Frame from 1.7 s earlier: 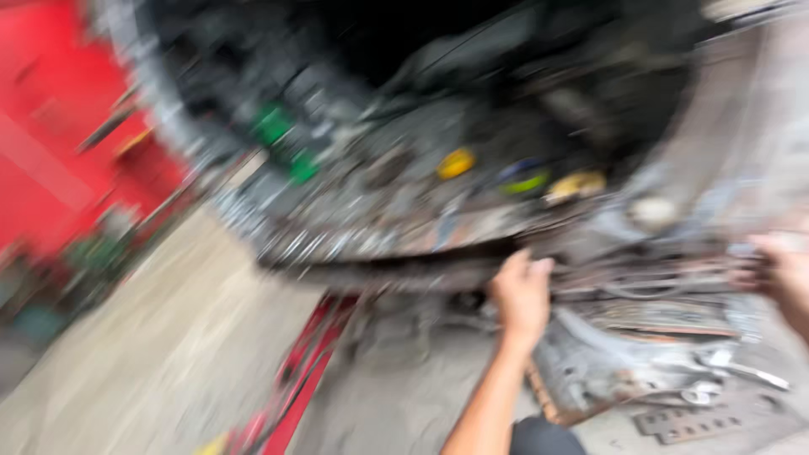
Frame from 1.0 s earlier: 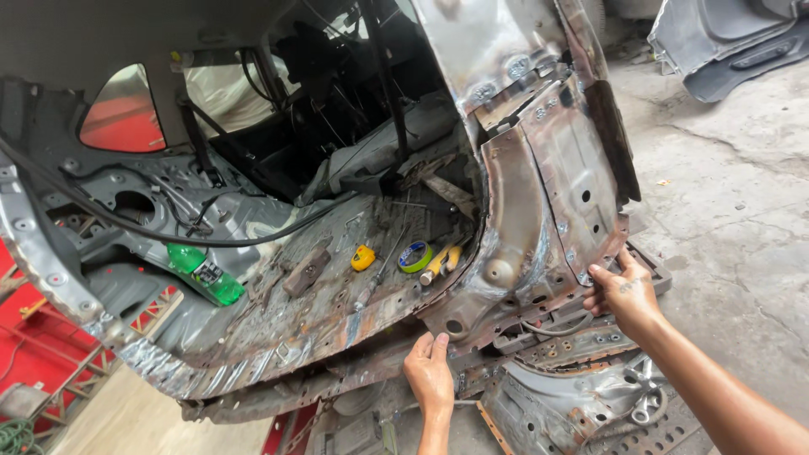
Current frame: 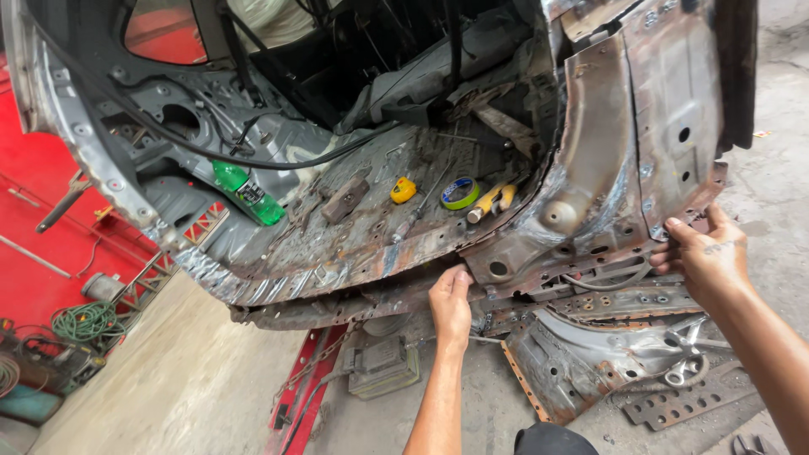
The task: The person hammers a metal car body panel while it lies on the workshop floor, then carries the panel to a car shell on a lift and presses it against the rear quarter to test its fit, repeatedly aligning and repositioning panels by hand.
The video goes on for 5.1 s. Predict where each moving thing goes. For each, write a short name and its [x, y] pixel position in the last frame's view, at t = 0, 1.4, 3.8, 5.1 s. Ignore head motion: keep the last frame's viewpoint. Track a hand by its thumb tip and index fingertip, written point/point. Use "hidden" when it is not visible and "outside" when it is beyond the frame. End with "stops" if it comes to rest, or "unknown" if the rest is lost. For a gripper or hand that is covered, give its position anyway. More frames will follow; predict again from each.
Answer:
rusty brown welded corner panel: [616, 164] [623, 169] [614, 148] [611, 168]
left hand: [466, 272]/[469, 264] [495, 258]/[488, 255] [501, 254]/[496, 258] [488, 258]/[478, 277]
right hand: [662, 213]/[682, 192] [682, 204]/[737, 175] [625, 228]/[664, 186] [668, 223]/[671, 175]

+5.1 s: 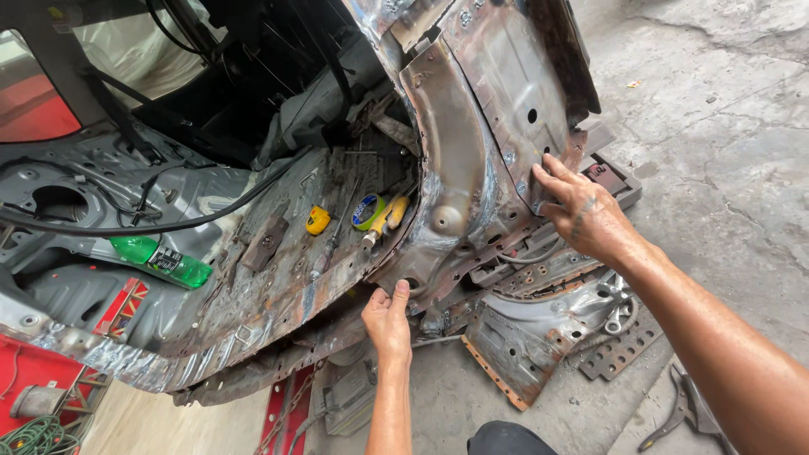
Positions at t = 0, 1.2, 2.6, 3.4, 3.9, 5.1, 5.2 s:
left hand: [403, 281]/[399, 303] [391, 287]/[396, 302] [397, 284]/[397, 300] [396, 284]/[399, 289] [396, 283]/[397, 287] [401, 285]/[400, 284] [406, 284]/[402, 277]
right hand: [547, 210]/[537, 166] [546, 206]/[532, 172] [535, 211]/[525, 174] [549, 209]/[528, 173] [521, 215]/[526, 172] [513, 216]/[527, 169] [514, 216]/[527, 170]

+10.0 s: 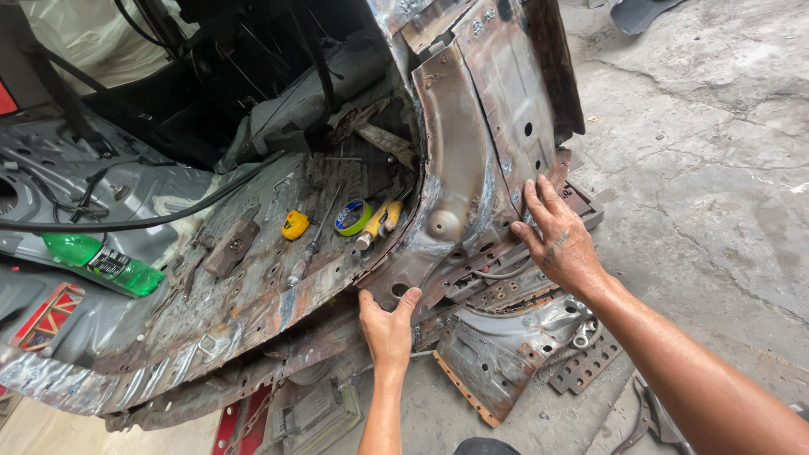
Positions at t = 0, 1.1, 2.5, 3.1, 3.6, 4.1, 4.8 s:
rusty brown welded corner panel: [482, 177] [482, 174] [483, 165] [474, 171] [472, 170] stops
left hand: [418, 288]/[390, 284] [410, 283]/[391, 272] [390, 256]/[381, 243] [383, 256]/[381, 270] [384, 271]/[380, 288] [380, 274]/[372, 295] [378, 274]/[373, 297]
right hand: [514, 227]/[529, 181] [507, 227]/[528, 179] [514, 214]/[514, 153] [510, 211]/[522, 158] [535, 231]/[534, 179] [534, 238]/[524, 189] [531, 245]/[516, 206]

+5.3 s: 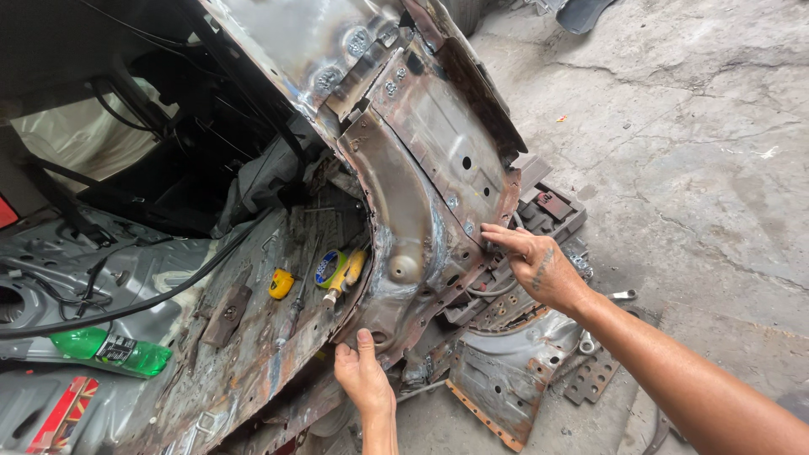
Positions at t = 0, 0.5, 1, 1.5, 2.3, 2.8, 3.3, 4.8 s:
rusty brown welded corner panel: [430, 215] [429, 215] [439, 214] [508, 170] [427, 212] [424, 222] [414, 219] [416, 219]
left hand: [361, 325]/[363, 349] [363, 331]/[363, 337] [370, 339]/[366, 333] [489, 363]/[488, 365] [357, 332]/[357, 324] [352, 336]/[353, 332] [344, 341]/[346, 344] [347, 336]/[352, 341]
right hand: [518, 258]/[485, 232] [517, 256]/[486, 233] [501, 269]/[484, 232] [542, 250]/[539, 223] [478, 263]/[467, 231] [480, 268]/[465, 235] [486, 265]/[467, 237] [484, 282]/[464, 233]

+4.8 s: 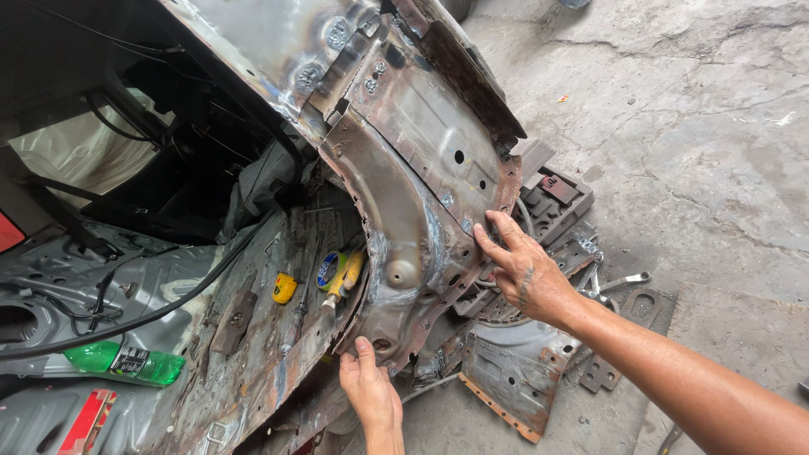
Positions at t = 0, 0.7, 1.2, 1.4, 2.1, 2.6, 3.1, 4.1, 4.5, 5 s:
rusty brown welded corner panel: [423, 215] [423, 214] [425, 216] [425, 215] [430, 212] [431, 220] [468, 261] [704, 332] [709, 331] [717, 354]
silver curved panel with orange edge: [516, 364] [516, 364] [516, 364] [516, 364] [516, 364] [516, 364] [516, 364] [516, 364] [516, 364] [530, 388]
left hand: [360, 339]/[366, 344] [370, 339]/[366, 342] [370, 340]/[367, 345] [369, 340]/[369, 341] [373, 338]/[371, 337] [370, 337]/[358, 324] [403, 401]/[416, 393] [567, 356]/[577, 370] [528, 317]/[540, 310] [492, 406]/[494, 390]
right hand: [499, 276]/[475, 227] [501, 276]/[475, 228] [503, 273]/[476, 228] [504, 273]/[477, 228] [505, 269]/[479, 228] [500, 273]/[477, 224] [521, 268]/[532, 218] [726, 341]/[734, 316] [733, 337]/[743, 330] [701, 346]/[694, 343]

